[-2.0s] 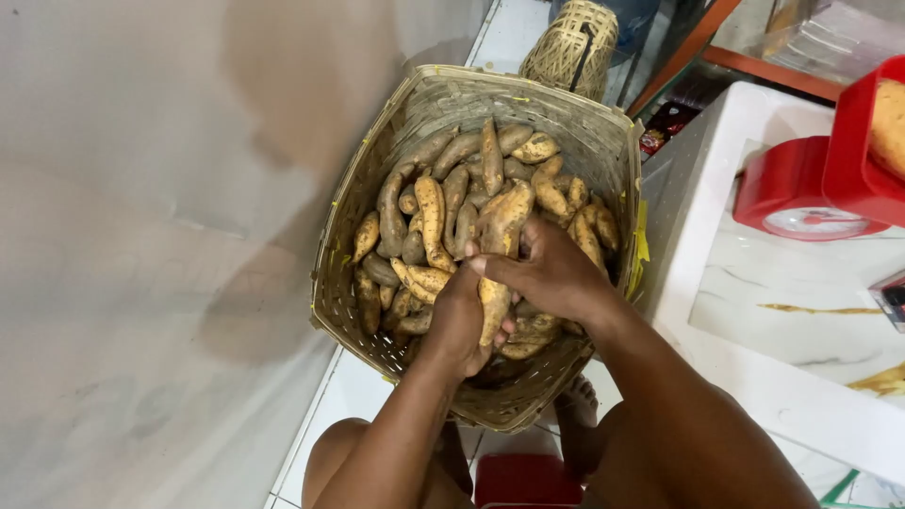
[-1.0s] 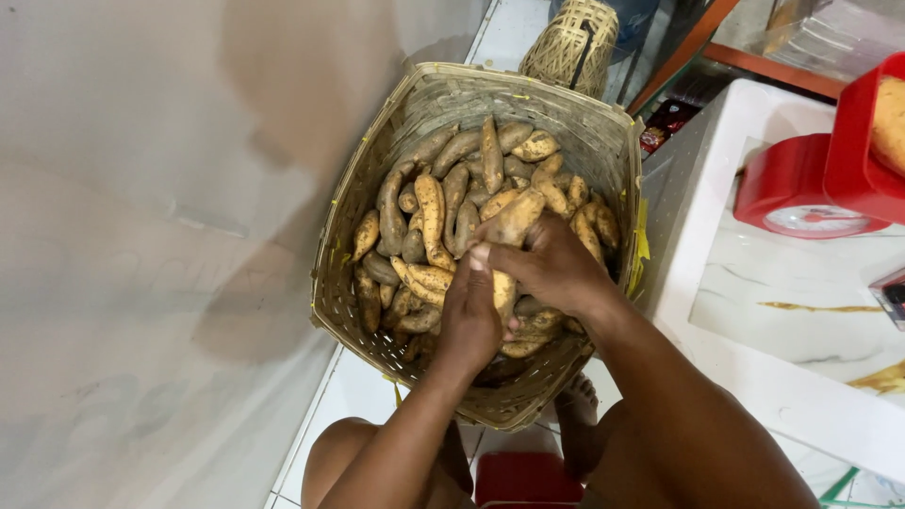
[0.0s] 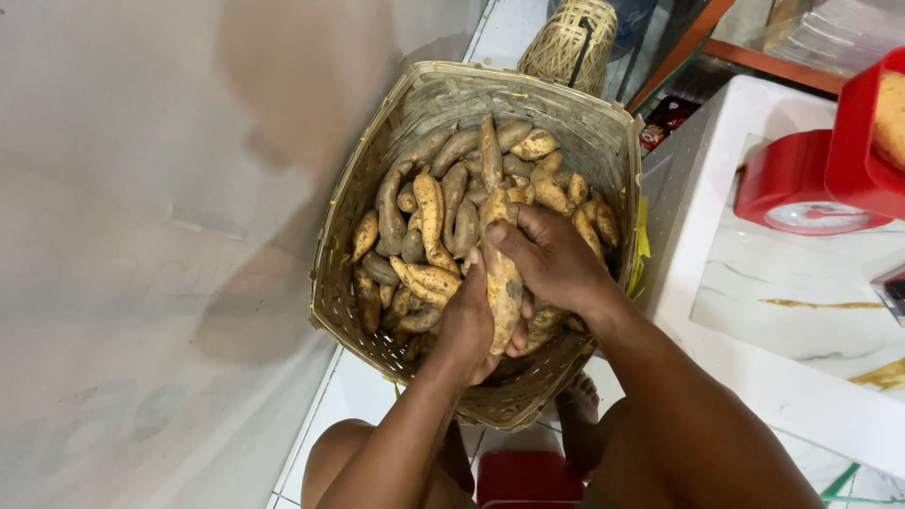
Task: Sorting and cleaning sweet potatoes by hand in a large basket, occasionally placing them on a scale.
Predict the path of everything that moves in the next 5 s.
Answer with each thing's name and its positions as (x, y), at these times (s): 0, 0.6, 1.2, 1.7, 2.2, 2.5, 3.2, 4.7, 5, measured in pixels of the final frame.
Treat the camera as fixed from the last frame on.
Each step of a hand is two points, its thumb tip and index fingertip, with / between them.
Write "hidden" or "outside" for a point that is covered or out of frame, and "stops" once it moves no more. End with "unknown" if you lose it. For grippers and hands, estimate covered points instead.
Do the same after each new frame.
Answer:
long yellow sweet potato: (502, 271) (509, 282) (510, 274) (508, 261) (509, 268) (517, 258) (494, 263) (498, 266) (527, 269)
left hand: (465, 254)/(521, 288) (482, 255)/(529, 281) (479, 247)/(525, 276) (482, 249)/(510, 247) (491, 255)/(523, 262) (511, 269)/(526, 257) (489, 258)/(500, 251) (475, 258)/(519, 284) (538, 289)/(536, 253)
right hand: (497, 215)/(497, 235) (516, 212)/(515, 243) (508, 205)/(509, 235) (489, 230)/(487, 203) (502, 224)/(482, 213) (568, 177)/(488, 223) (497, 233)/(488, 200) (479, 256)/(478, 206) (529, 192)/(491, 221)

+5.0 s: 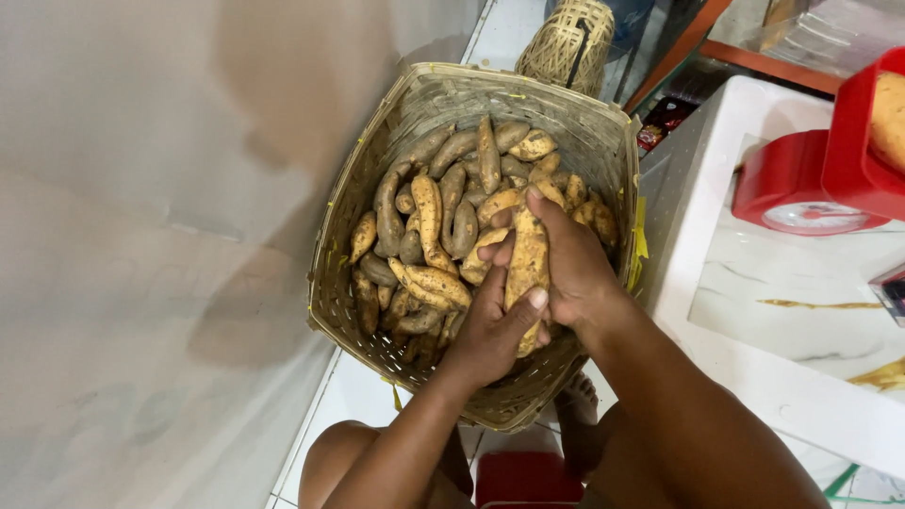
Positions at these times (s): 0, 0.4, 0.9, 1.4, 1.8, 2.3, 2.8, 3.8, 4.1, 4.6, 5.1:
long yellow sweet potato: (527, 270) (525, 262) (499, 260) (499, 249) (508, 256) (518, 251) (498, 263) (487, 260) (490, 258) (485, 257) (494, 260)
left hand: (538, 290)/(536, 254) (501, 264)/(529, 276) (471, 264)/(503, 270) (466, 256)/(508, 270) (474, 256)/(506, 246) (501, 264)/(504, 240) (469, 259)/(523, 276) (468, 261)/(502, 280) (457, 250)/(502, 268) (451, 256)/(505, 264) (464, 254)/(506, 259)
right hand: (530, 193)/(491, 222) (541, 187)/(493, 234) (486, 227)/(481, 220) (482, 261)/(485, 230) (502, 227)/(498, 226) (526, 193)/(491, 225) (482, 250)/(487, 245) (489, 230)/(502, 258) (468, 271)/(492, 231) (492, 221)/(493, 263) (499, 207)/(483, 263)

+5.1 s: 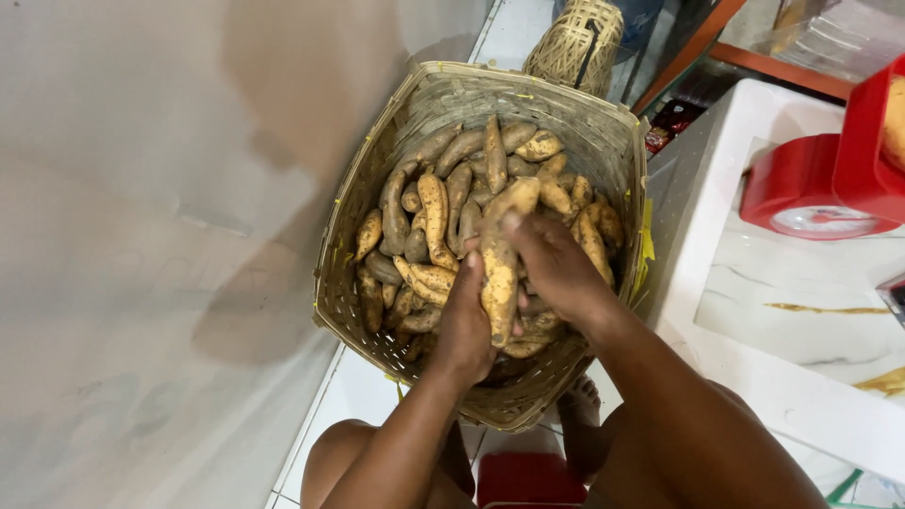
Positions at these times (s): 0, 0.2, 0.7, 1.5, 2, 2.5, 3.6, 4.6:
long yellow sweet potato: (499, 259) (492, 256) (476, 244) (474, 235) (455, 260) (440, 251) (455, 259) (446, 281)
left hand: (469, 253)/(511, 258) (462, 252)/(508, 259) (455, 247)/(477, 237) (474, 248)/(458, 214) (455, 242)/(454, 227) (404, 223)/(461, 249) (460, 233)/(470, 240) (398, 218)/(435, 239)
right hand: (506, 205)/(489, 261) (478, 246)/(478, 254) (468, 268)/(483, 234) (492, 250)/(483, 269) (478, 258)/(454, 268) (454, 301)/(475, 274) (476, 273)/(468, 280) (442, 313)/(452, 292)

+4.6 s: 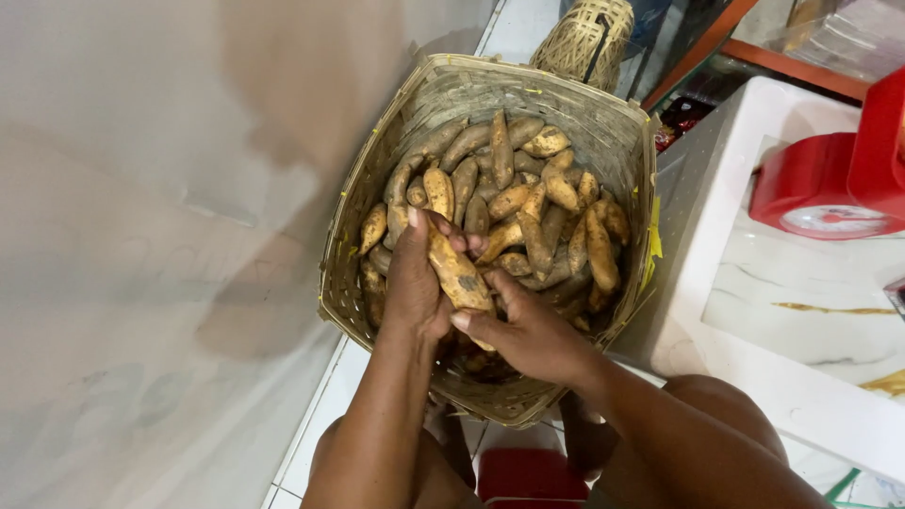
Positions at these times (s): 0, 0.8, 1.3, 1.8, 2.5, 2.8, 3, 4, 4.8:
long yellow sweet potato: (457, 276) (456, 273) (458, 264) (463, 261) (462, 247) (457, 277) (453, 276) (449, 294) (449, 262)
left hand: (410, 211)/(446, 233) (439, 216)/(462, 237) (474, 229)/(469, 234) (476, 239)/(476, 241) (508, 251)/(476, 241) (437, 226)/(457, 239) (439, 234)/(446, 241) (454, 265)/(455, 271) (444, 228)/(447, 243)
right hand: (453, 308)/(462, 287) (456, 347)/(454, 310) (466, 321)/(491, 283) (479, 341)/(492, 306) (473, 313)/(494, 285) (475, 351)/(487, 341) (473, 358)/(477, 348) (485, 368)/(487, 354) (462, 322)/(482, 288)

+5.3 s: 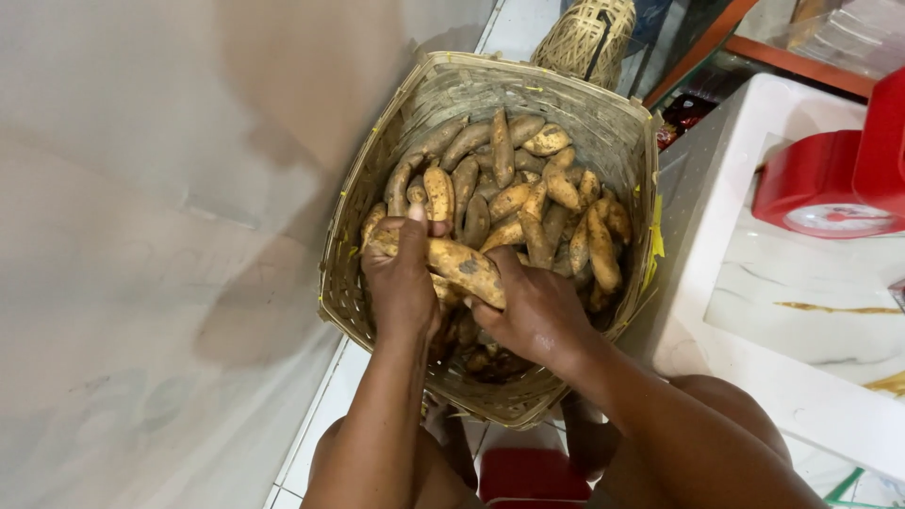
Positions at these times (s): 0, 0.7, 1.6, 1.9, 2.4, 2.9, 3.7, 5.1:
long yellow sweet potato: (443, 257) (536, 241) (533, 270) (537, 273) (546, 273) (546, 263) (549, 260) (539, 268)
left hand: (414, 209)/(424, 230) (505, 246)/(545, 259) (517, 261)/(549, 269) (529, 265)/(539, 254) (568, 286)/(546, 264) (569, 288)/(537, 261) (550, 276)/(551, 259) (554, 306)/(521, 263)
right hand: (474, 308)/(490, 268) (556, 178)/(550, 201) (512, 228)/(502, 238) (570, 186)/(510, 234) (581, 174)/(535, 225) (570, 180)/(520, 232) (577, 180)/(523, 222) (553, 183)/(524, 223)

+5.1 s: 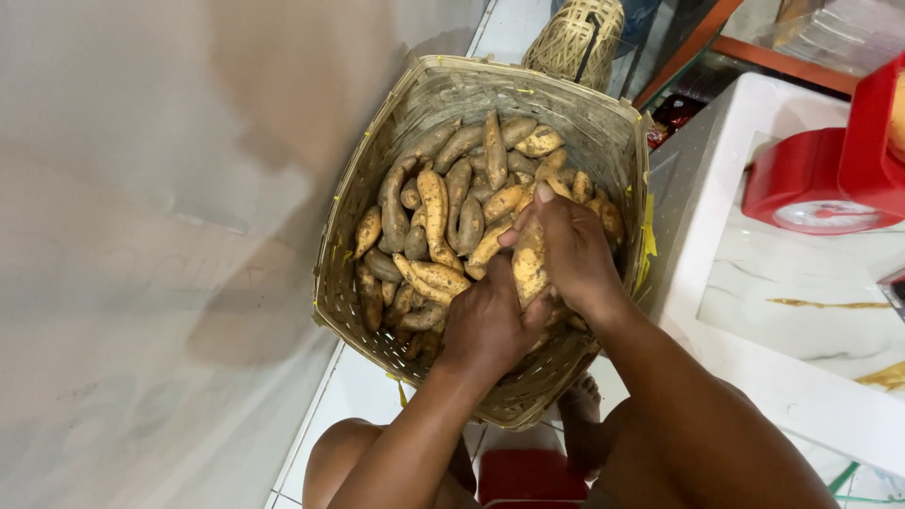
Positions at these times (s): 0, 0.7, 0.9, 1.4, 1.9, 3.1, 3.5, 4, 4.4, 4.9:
long yellow sweet potato: (532, 269) (519, 259) (525, 262) (544, 299) (529, 274) (543, 290) (529, 264) (510, 264) (517, 274) (523, 276)
left hand: (547, 306)/(514, 264) (532, 296)/(499, 260) (532, 296)/(502, 258) (539, 341)/(547, 332) (558, 315)/(525, 298) (554, 333)/(564, 328) (553, 307)/(558, 291) (474, 246)/(495, 242) (482, 262)/(534, 283) (491, 259)/(534, 263)
right hand: (543, 185)/(515, 224) (500, 244)/(516, 232) (526, 187)/(512, 217) (531, 275)/(516, 272) (500, 236)/(511, 241) (521, 242)/(531, 252) (569, 178)/(503, 212) (504, 221)/(525, 195) (541, 192)/(495, 227) (527, 193)/(502, 247)

